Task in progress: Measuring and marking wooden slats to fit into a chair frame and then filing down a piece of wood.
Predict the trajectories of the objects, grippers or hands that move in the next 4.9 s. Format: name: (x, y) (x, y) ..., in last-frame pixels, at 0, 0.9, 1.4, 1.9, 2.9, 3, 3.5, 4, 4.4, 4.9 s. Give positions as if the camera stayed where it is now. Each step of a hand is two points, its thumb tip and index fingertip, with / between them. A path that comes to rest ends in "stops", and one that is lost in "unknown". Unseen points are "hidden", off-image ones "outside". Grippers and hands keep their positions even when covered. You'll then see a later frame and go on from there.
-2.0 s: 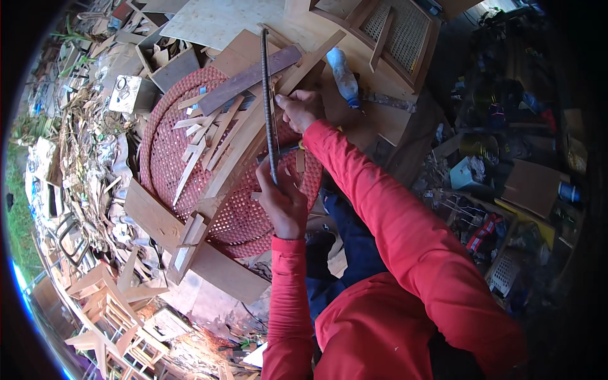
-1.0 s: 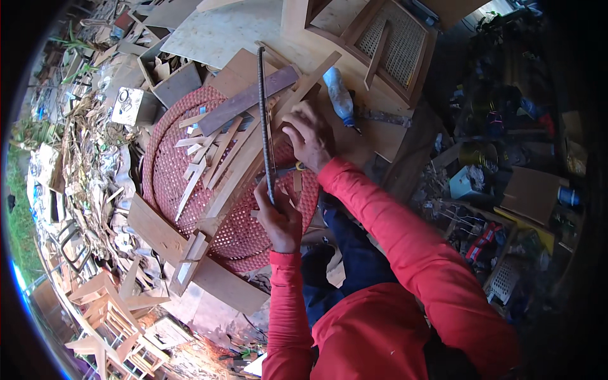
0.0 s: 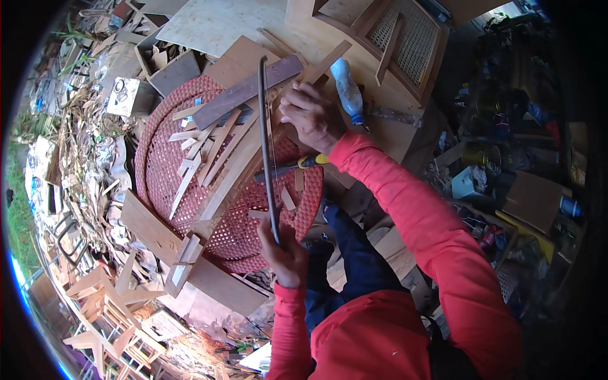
metal bow hacksaw: (266, 147) (263, 139) (265, 117) (266, 143) (264, 137) (265, 110) (265, 151) (265, 178) (263, 176) (261, 130)
left hand: (283, 222)/(272, 204) (275, 223)/(270, 207) (277, 208)/(271, 195) (279, 221)/(271, 204) (277, 216)/(271, 203) (278, 200)/(272, 186) (281, 218)/(271, 207) (275, 231)/(269, 216) (274, 229)/(268, 217) (273, 219)/(268, 206)

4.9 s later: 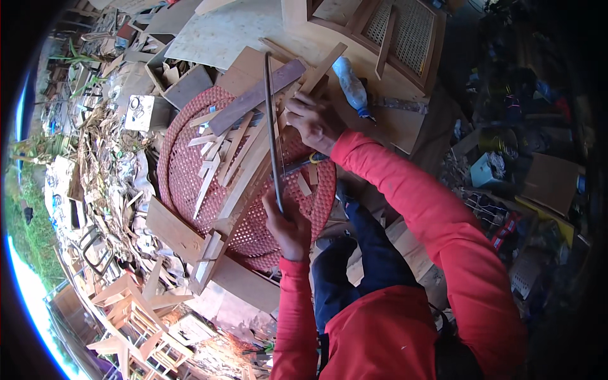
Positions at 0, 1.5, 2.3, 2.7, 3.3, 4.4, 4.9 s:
metal bow hacksaw: (272, 131) (277, 127) (276, 130) (269, 120) (276, 151) (280, 109) (278, 109)
left hand: (289, 212)/(284, 201) (292, 194)/(285, 183) (293, 208)/(285, 192) (287, 193)/(280, 181) (293, 221)/(285, 207) (294, 172)/(286, 166) (300, 184)/(292, 176)
right hand: (293, 121)/(293, 119) (290, 121)/(289, 113) (290, 121)/(289, 116) (291, 120)/(289, 116) (292, 123)/(291, 121) (212, 205)/(196, 192) (242, 176)/(241, 163)

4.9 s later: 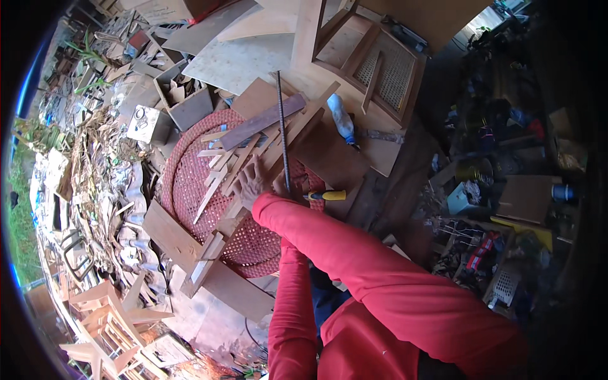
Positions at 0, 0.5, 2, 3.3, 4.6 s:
metal bow hacksaw: (283, 133) (296, 136) (277, 169) (280, 174) (279, 168)
left hand: (296, 196)/(290, 189) (293, 194)/(291, 187) (289, 221)/(285, 210) (290, 226)/(285, 213) (288, 211)/(285, 199)
right hand: (242, 191)/(242, 180) (242, 194)/(237, 181) (296, 110)/(299, 95) (296, 116)/(299, 93) (293, 120)/(300, 91)

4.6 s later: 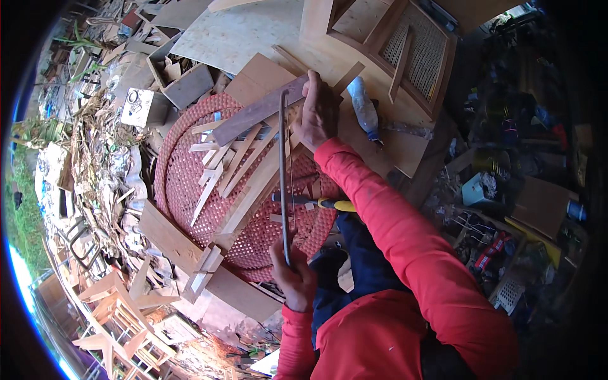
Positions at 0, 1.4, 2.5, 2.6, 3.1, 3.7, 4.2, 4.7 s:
metal bow hacksaw: (283, 176) (290, 182) (276, 180) (282, 213) (310, 244) (294, 228) stops
long light wooden slat: (285, 146) (285, 148) (282, 155) (279, 162) (246, 205) (246, 205) (228, 181) (242, 198)
left hand: (294, 232)/(291, 218) (296, 250)/(292, 237) (291, 263)/(281, 248) (288, 298)/(278, 286) (291, 283)/(285, 271) (261, 225)/(246, 209) (235, 212)/(230, 205) (245, 221)/(240, 218)
right hand: (303, 106)/(311, 71) (306, 103)/(313, 69) (304, 104)/(301, 84) (300, 97)/(300, 82) (179, 150)/(182, 137) (364, 186)/(366, 179) (412, 252)/(414, 252) (399, 292)/(398, 292)

